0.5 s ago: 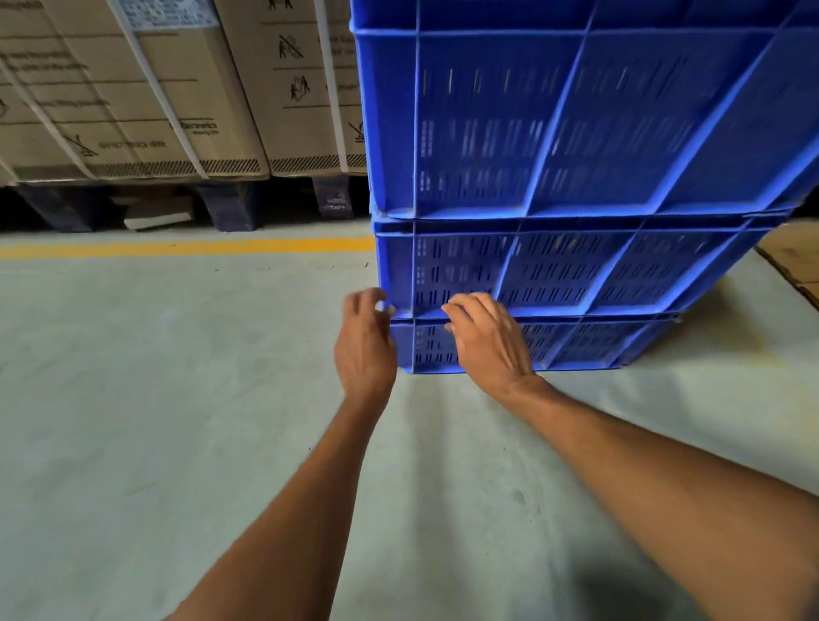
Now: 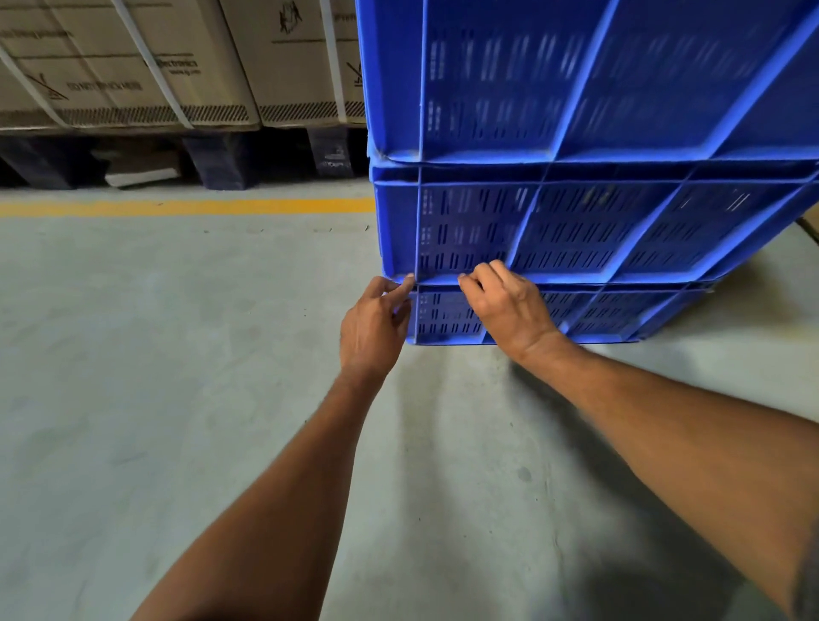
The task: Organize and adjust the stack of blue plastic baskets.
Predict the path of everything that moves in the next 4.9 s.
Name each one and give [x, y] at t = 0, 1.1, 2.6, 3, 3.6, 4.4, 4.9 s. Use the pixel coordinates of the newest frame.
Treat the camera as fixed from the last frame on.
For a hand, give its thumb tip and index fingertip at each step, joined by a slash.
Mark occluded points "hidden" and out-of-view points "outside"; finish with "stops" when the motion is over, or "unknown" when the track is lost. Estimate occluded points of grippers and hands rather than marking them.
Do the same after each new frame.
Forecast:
left hand: [402, 304]/[410, 273] [419, 295]/[415, 291] [534, 310]/[560, 275] [530, 307]/[557, 278] [639, 164]/[682, 123] [662, 166]/[661, 150] [724, 181]/[766, 147]
right hand: [496, 275]/[479, 284] [500, 288]/[519, 276] [650, 265]/[633, 293] [645, 280]/[637, 284] [798, 151]/[797, 125] outside outside

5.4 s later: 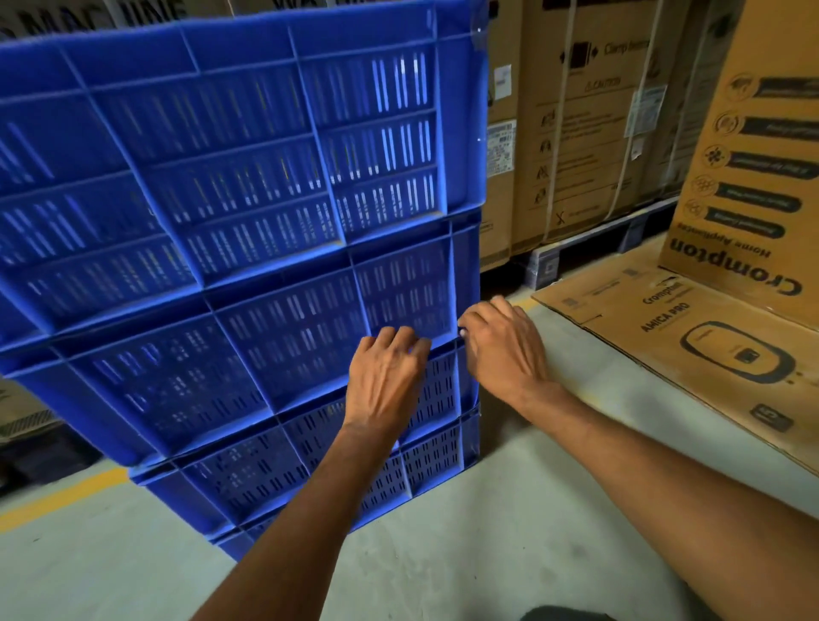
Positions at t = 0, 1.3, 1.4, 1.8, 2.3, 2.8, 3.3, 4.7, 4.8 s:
blue plastic basket with white-marked rim: [237, 160] [237, 160] [237, 160] [237, 160] [240, 157] [241, 132] [246, 113] [237, 128] [237, 129]
left hand: [402, 363]/[412, 348] [251, 282]/[250, 276] [255, 294]/[256, 290] outside outside outside outside outside outside
right hand: [471, 332]/[465, 323] [358, 232]/[360, 235] [359, 247]/[359, 249] [128, 74]/outside [44, 1]/[140, 66] outside/[47, 87] [51, 195]/[97, 196] [189, 139]/[211, 132] [193, 141]/[210, 135]

